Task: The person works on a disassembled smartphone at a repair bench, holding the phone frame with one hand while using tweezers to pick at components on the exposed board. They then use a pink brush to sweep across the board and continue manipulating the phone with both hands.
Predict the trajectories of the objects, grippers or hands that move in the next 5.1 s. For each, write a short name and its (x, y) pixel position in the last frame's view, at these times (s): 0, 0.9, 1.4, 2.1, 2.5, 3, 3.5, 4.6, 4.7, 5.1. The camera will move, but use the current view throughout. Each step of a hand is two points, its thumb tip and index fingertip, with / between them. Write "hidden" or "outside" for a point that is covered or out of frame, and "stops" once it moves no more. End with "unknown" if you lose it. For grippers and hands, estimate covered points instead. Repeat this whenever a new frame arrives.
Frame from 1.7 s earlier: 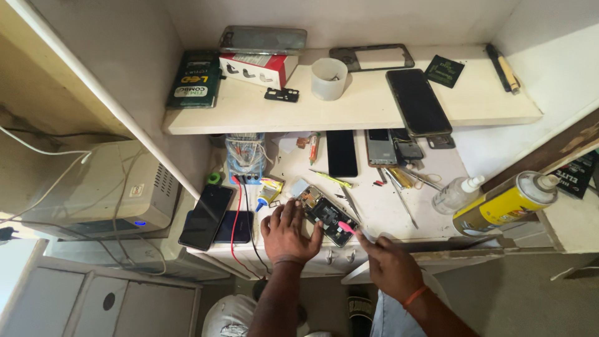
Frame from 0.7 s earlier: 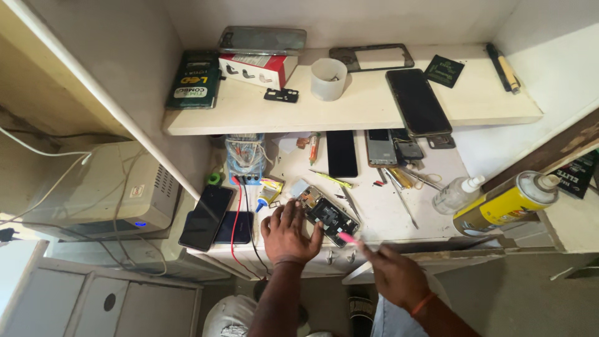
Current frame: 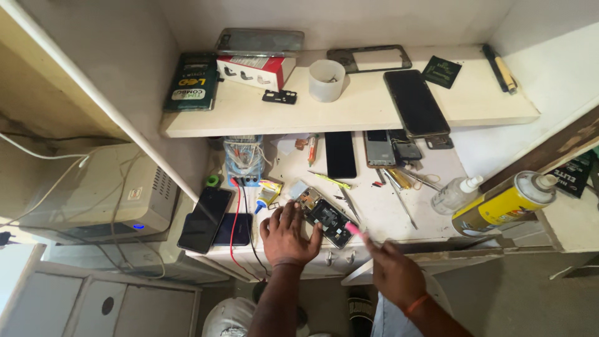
pink brush: (360, 235) (350, 246) (358, 235) (365, 232) (357, 237) (354, 241) (367, 222) (360, 224) (349, 216) (332, 202)
right hand: (377, 259)/(363, 234) (370, 267)/(353, 242) (372, 260)/(359, 234) (375, 259)/(364, 235) (376, 261)/(359, 238) (375, 265)/(356, 238) (382, 246)/(370, 223) (378, 247)/(360, 223) (366, 237)/(350, 215) (349, 223)/(334, 202)

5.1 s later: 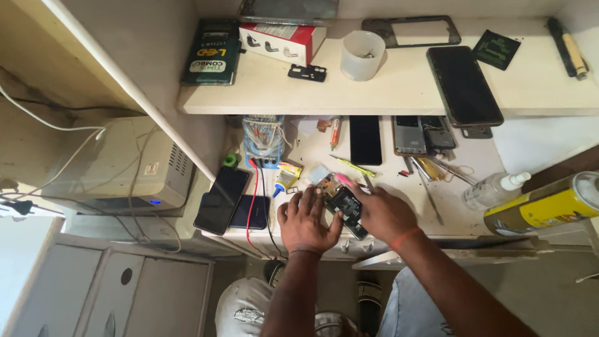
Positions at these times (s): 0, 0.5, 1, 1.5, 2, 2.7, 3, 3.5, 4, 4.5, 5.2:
pink brush: (352, 186) (338, 189) (334, 188) (344, 178) (349, 212) (336, 205) (344, 208) (367, 229) (350, 219) (351, 215) (407, 188)
left hand: (338, 213)/(320, 189) (339, 214)/(319, 190) (337, 214)/(318, 189) (337, 213)/(318, 189) (331, 215)/(308, 185) (330, 214)/(311, 185) (335, 210)/(319, 185) (333, 210)/(324, 185) (327, 207)/(321, 184) (327, 207)/(321, 186) (327, 208)/(319, 181)
right hand: (369, 209)/(354, 186) (356, 210)/(341, 185) (349, 210)/(336, 185) (358, 199)/(343, 177) (369, 232)/(350, 209) (355, 225)/(339, 203) (362, 226)/(345, 206) (390, 251)/(369, 225) (370, 238)/(353, 218) (368, 237)/(352, 214) (413, 204)/(406, 178)

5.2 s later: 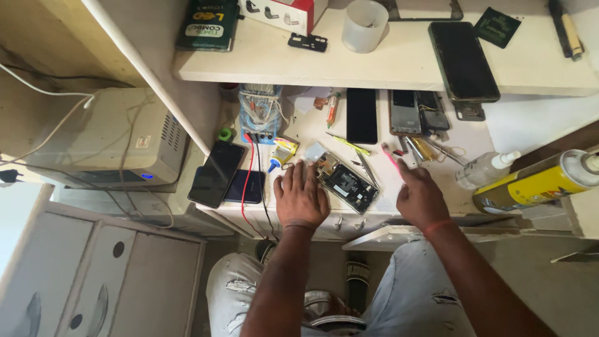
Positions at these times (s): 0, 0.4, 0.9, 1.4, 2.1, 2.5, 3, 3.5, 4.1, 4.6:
disassembled smartphone: (346, 183) (344, 179) (335, 170) (325, 174) (330, 177) (343, 176) (344, 172) (342, 174) stops
left hand: (320, 188)/(312, 160) (328, 157)/(318, 139) (308, 160)/(325, 158) (288, 164)/(301, 168) (280, 168)/(304, 171) (301, 166)/(317, 168) (303, 160)/(320, 162) (302, 172)/(313, 171) (307, 176)/(318, 176) (308, 178)/(321, 181)
right hand: (404, 186)/(399, 159) (359, 169)/(363, 141) (344, 191)/(354, 159) (337, 202)/(348, 172) (344, 207)/(357, 173) (353, 202)/(370, 169) (354, 197)/(371, 164) (352, 202)/(373, 167) (349, 205)/(369, 168) (349, 206)/(368, 171)

